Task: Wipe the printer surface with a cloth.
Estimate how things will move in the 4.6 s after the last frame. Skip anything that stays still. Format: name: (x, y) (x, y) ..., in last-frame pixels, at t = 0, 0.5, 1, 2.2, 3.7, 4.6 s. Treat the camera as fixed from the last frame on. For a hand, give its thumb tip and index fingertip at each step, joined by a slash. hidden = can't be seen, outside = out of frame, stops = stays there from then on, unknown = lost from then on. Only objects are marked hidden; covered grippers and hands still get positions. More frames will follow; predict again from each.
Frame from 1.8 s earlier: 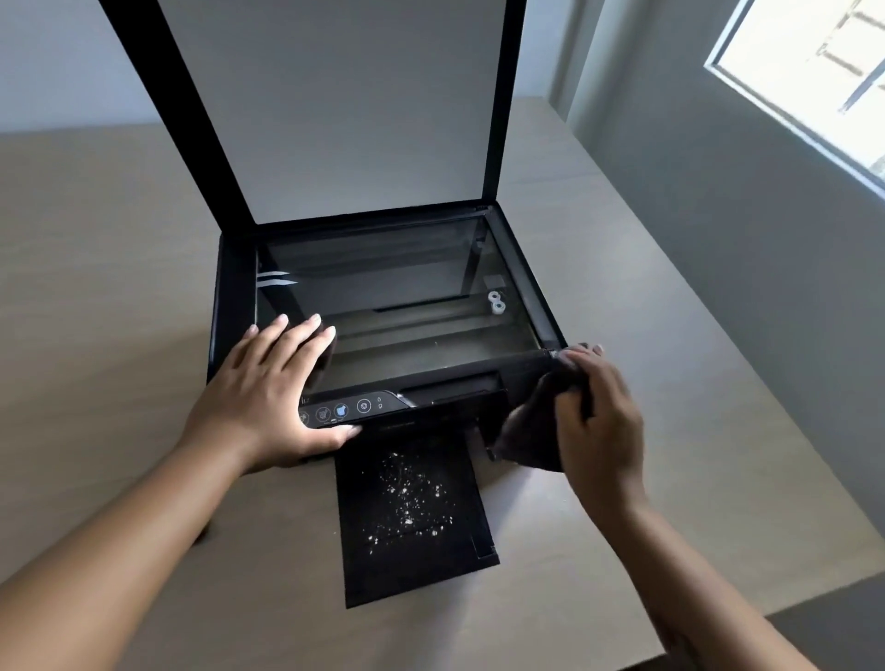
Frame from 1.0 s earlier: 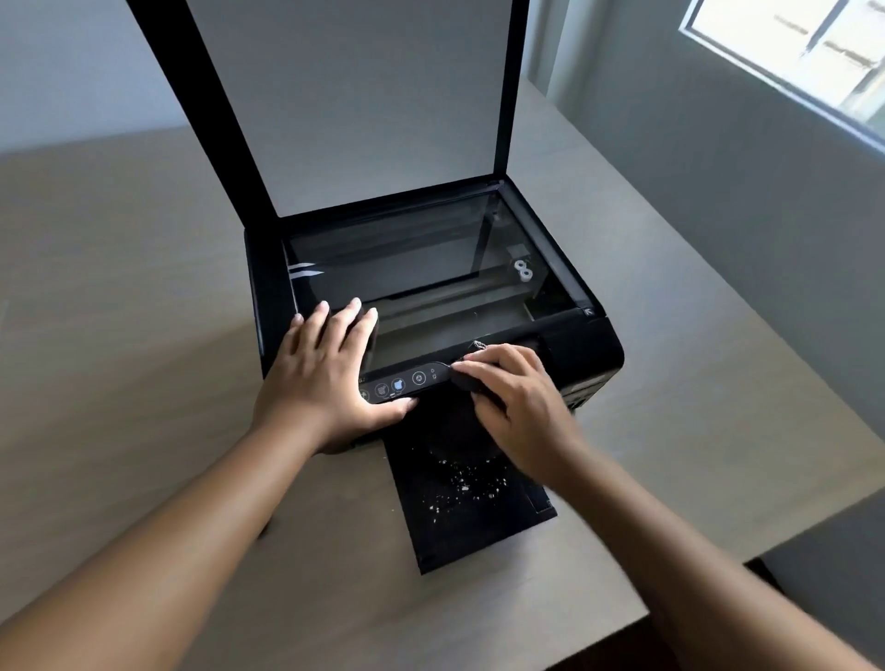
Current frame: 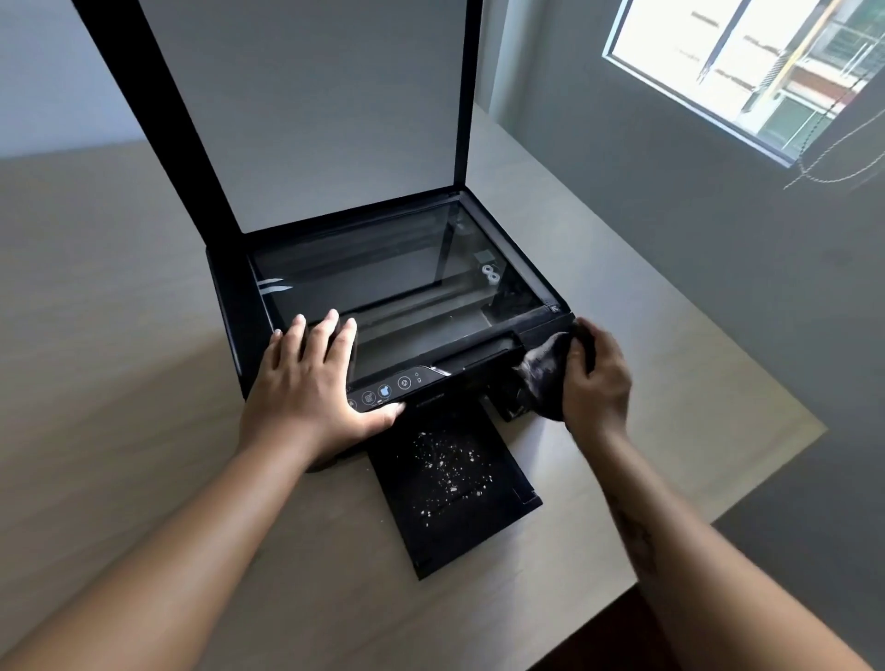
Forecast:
dark grey cloth: (545, 376) (517, 372) (539, 359) (594, 486) (568, 478) (560, 423)
right hand: (575, 345)/(579, 320) (548, 337)/(560, 313) (526, 375)/(535, 325) (604, 468)/(602, 485) (545, 478)/(557, 440) (523, 445)/(504, 421)

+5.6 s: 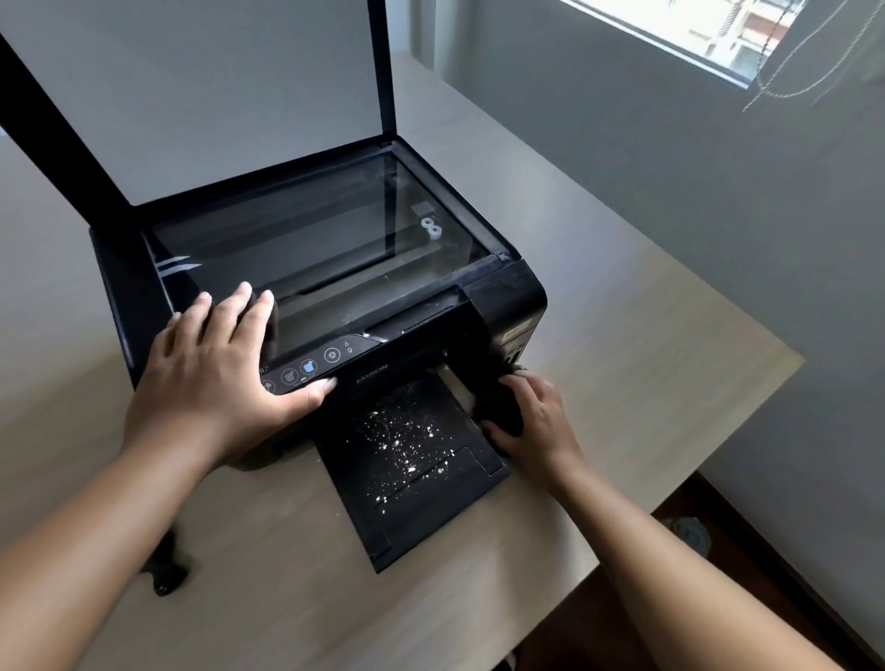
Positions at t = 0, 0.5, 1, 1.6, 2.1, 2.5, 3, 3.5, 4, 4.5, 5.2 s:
dark grey cloth: (498, 408) (508, 416) (511, 378) (518, 373) (509, 401) (529, 396) (487, 387) (471, 383) (500, 423) (504, 407) (454, 367)
right hand: (487, 426)/(500, 385) (515, 393)/(520, 371) (519, 355)/(532, 340) (523, 351)/(537, 332) (491, 406)/(524, 358) (536, 400)/(534, 365) (494, 389)/(488, 358) (474, 401)/(444, 371) (511, 432)/(491, 393) (498, 413)/(502, 391) (445, 365)/(466, 330)

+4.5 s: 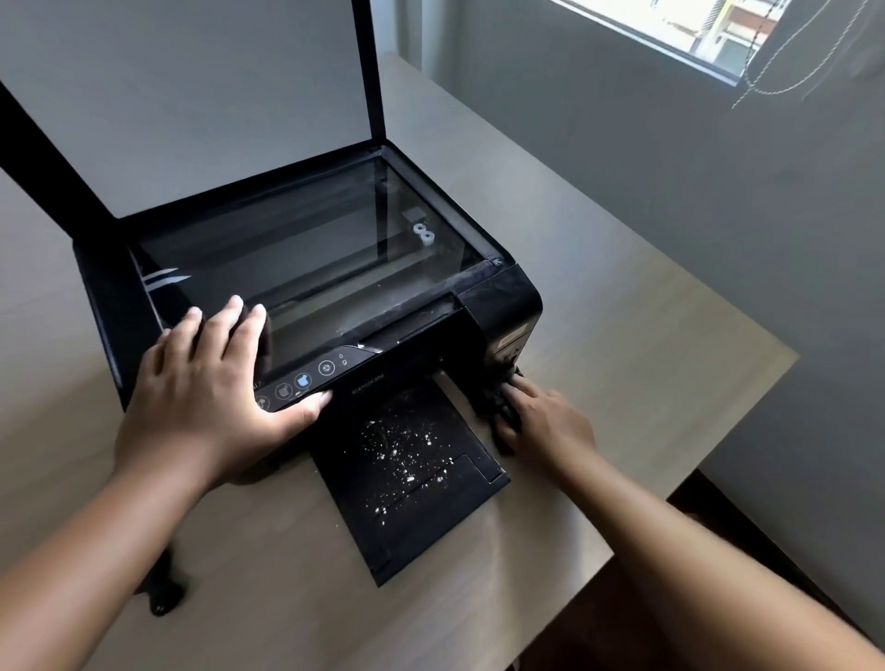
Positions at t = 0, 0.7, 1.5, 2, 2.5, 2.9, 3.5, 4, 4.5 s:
dark grey cloth: (501, 412) (448, 377) (379, 376) (421, 354) (422, 368) (369, 377) (317, 425) (235, 475) (377, 384)
left hand: (326, 396)/(255, 312) (325, 396)/(253, 311) (253, 368)/(239, 317) (253, 368)/(240, 319) (256, 366)/(242, 315) (253, 365)/(238, 316) (252, 364)/(241, 316) (249, 360)/(239, 314) (242, 359)/(237, 315)
right hand: (495, 419)/(498, 396) (440, 374)/(461, 338) (386, 370)/(411, 360) (419, 342)/(448, 331) (415, 355)/(437, 352) (363, 374)/(403, 358) (314, 411)/(352, 400) (243, 444)/(300, 418) (377, 372)/(411, 360)

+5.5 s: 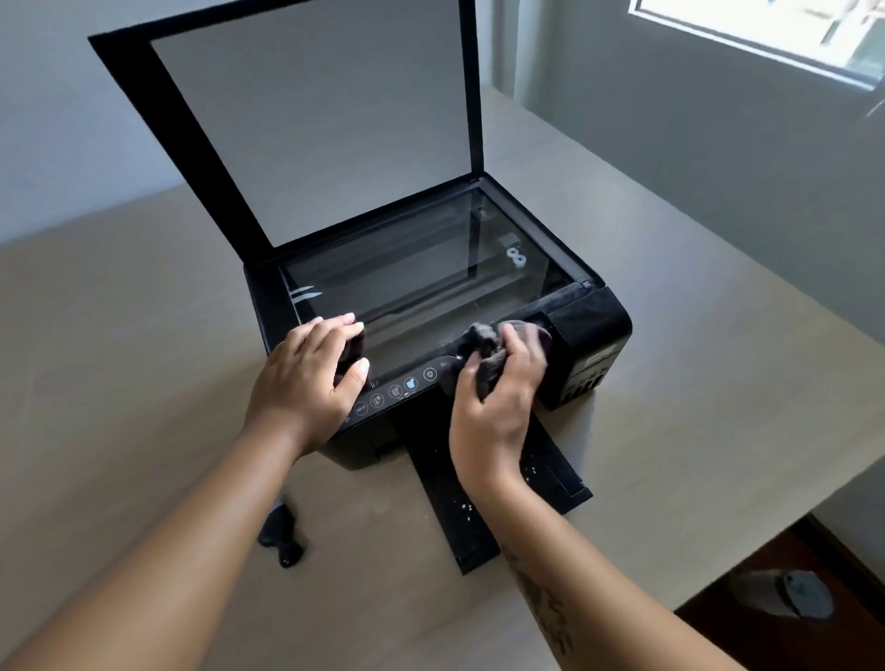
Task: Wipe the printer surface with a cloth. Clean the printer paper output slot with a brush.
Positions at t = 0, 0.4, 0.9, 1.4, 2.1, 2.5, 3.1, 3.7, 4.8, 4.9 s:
dark grey cloth: (495, 354) (490, 352) (359, 524) (266, 646) (325, 584) (358, 572) stops
small black brush with white bristles: (279, 530) (279, 530) (279, 530) (279, 530) (333, 496) (511, 406) (484, 409) (446, 442) (482, 417) (500, 410)
left hand: (361, 362)/(360, 327) (355, 361)/(349, 341) (253, 580)/(248, 571) outside (334, 614)/(316, 553) (355, 507)/(333, 474) (351, 353)/(327, 317) stops
right hand: (473, 358)/(499, 325) (469, 404)/(458, 351) (371, 558)/(334, 506) (236, 599)/(246, 557) (347, 522)/(339, 505) (524, 426)/(524, 427) (479, 409)/(489, 411) (441, 448)/(452, 444) (475, 415)/(477, 405) (491, 422)/(492, 407)

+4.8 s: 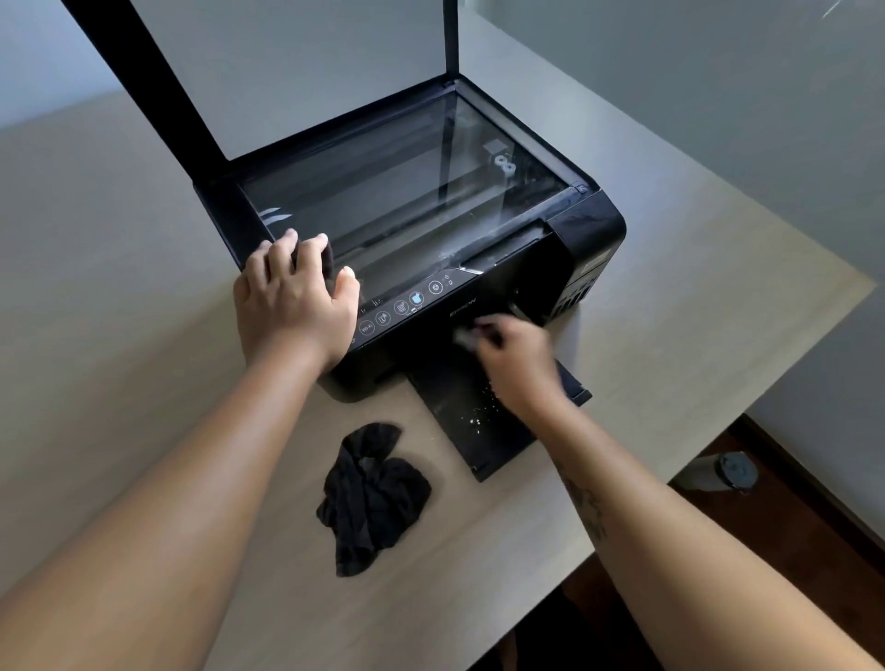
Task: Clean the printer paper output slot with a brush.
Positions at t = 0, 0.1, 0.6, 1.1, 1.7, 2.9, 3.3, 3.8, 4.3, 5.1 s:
small black brush with white bristles: (483, 335) (500, 327) (516, 345) (515, 382) (521, 395) (533, 370) (530, 365) (504, 399) (559, 379) (450, 467)
right hand: (476, 332)/(476, 323) (492, 339)/(490, 325) (504, 351)/(505, 348) (514, 382)/(517, 386) (517, 396)/(525, 399) (523, 367)/(535, 367) (521, 368)/(526, 362) (503, 393)/(516, 395) (564, 361)/(566, 379) (458, 478)/(460, 473)

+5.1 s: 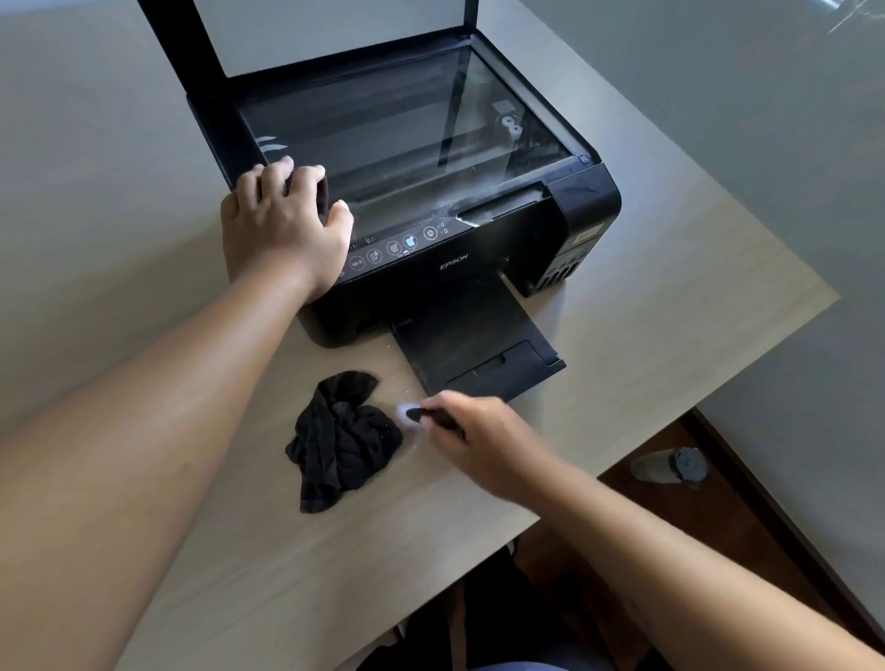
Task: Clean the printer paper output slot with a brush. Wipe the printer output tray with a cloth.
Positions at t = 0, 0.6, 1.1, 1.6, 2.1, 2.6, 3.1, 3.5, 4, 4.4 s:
dark grey cloth: (343, 440) (343, 440) (343, 440) (343, 440) (343, 440) (343, 440) (343, 440) (335, 464) (364, 457) (449, 307)
small black brush with white bristles: (425, 415) (409, 373) (405, 339) (424, 319) (407, 337) (410, 334) (270, 380) (262, 397) stops
left hand: (337, 200)/(315, 167) (336, 198)/(316, 169) (337, 201)/(318, 173) (336, 201)/(316, 170) (337, 203)/(316, 170) (324, 240)/(310, 214) (220, 531)/(181, 497) (222, 545)/(187, 510) (229, 451)/(212, 421) (310, 230)/(285, 201)
right hand: (431, 425)/(433, 422) (413, 370)/(411, 378) (407, 346)/(398, 329) (426, 331)/(413, 303) (417, 346)/(399, 326) (425, 337)/(400, 316) (279, 388)/(250, 376) (277, 425)/(251, 387) (367, 473)/(345, 429) (430, 318)/(452, 298)

